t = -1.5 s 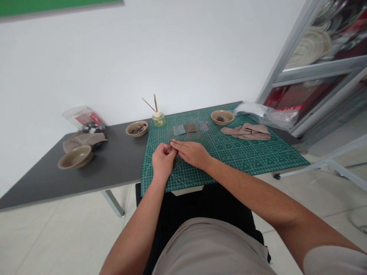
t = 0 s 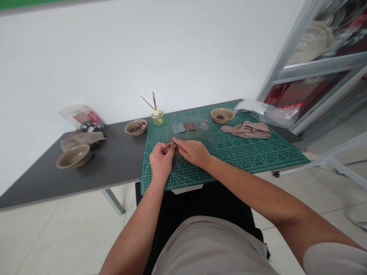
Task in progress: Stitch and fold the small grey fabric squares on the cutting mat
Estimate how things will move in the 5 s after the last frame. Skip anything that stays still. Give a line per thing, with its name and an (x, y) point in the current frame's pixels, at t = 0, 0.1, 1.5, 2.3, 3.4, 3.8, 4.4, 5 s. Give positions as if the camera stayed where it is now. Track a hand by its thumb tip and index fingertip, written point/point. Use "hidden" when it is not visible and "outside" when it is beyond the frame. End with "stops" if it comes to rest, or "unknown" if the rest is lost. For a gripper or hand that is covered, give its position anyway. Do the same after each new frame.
small grey fabric-like square: (175, 147) (175, 148) (174, 145) (174, 146) hidden hidden (175, 146) (181, 141)
right hand: (179, 148)/(171, 140) (178, 148)/(170, 142) (178, 149)/(170, 143) (178, 149)/(170, 141) (178, 150)/(169, 144) (180, 149)/(169, 144) (179, 148)/(171, 141) (184, 139)/(177, 137)

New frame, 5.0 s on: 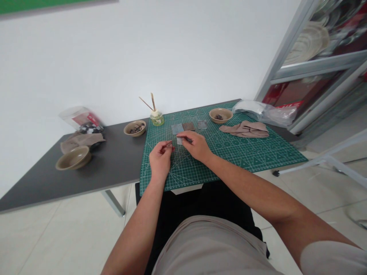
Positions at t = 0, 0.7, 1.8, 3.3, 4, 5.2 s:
small grey fabric-like square: (179, 141) (177, 144) (179, 148) stops
right hand: (183, 139)/(176, 137) (178, 143)/(174, 142) (177, 145)/(172, 144) stops

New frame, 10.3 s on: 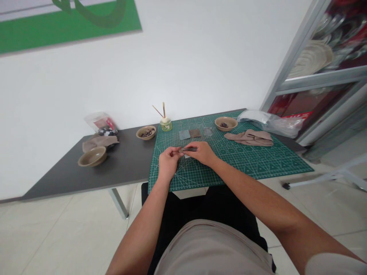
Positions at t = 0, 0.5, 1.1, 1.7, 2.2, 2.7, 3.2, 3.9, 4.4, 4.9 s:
tiny brown piece: (181, 150) (181, 151) (181, 151) (180, 150) (180, 151) (180, 151) (180, 151) (180, 150) (174, 147) (176, 149)
left hand: (183, 153)/(181, 149) (183, 154)/(181, 150) (184, 154)/(181, 150) (183, 153)/(181, 151) (183, 154)/(180, 150) (184, 154)/(180, 150) (183, 154)/(180, 150) (183, 153)/(180, 149) (175, 146)/(173, 144) (180, 151)/(176, 153)
right hand: (184, 152)/(182, 150) (184, 152)/(182, 150) (184, 153)/(182, 151) (184, 152)/(182, 150) (184, 153)/(183, 152) (184, 153)/(182, 151) (184, 153)/(183, 152) (185, 151)/(180, 151) (187, 146)/(188, 139) (180, 155)/(175, 148)

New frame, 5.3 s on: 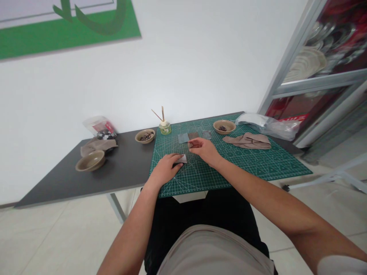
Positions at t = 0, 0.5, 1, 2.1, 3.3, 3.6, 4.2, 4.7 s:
tiny brown piece: (189, 145) (182, 153) (184, 151) (181, 161) stops
left hand: (182, 164)/(185, 157) (176, 164)/(180, 165) (169, 157)/(171, 157) (178, 165)/(179, 162) (175, 165)/(177, 163) stops
right hand: (189, 150)/(187, 144) (182, 156)/(180, 154) (184, 154)/(184, 151) (181, 167)/(183, 168) (180, 165)/(182, 165) stops

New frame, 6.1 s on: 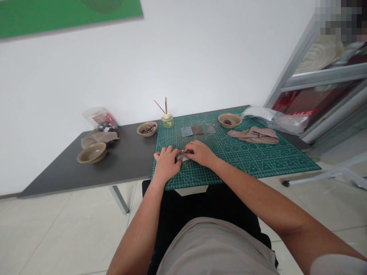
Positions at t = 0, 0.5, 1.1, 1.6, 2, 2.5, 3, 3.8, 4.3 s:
right hand: (184, 155)/(186, 156) (187, 157)/(190, 157) (186, 156)/(189, 156) (185, 158)/(187, 157) (185, 156)/(188, 157) (185, 158)/(188, 158) (185, 158)/(187, 158) (185, 156)/(187, 156) (186, 159)/(182, 147)

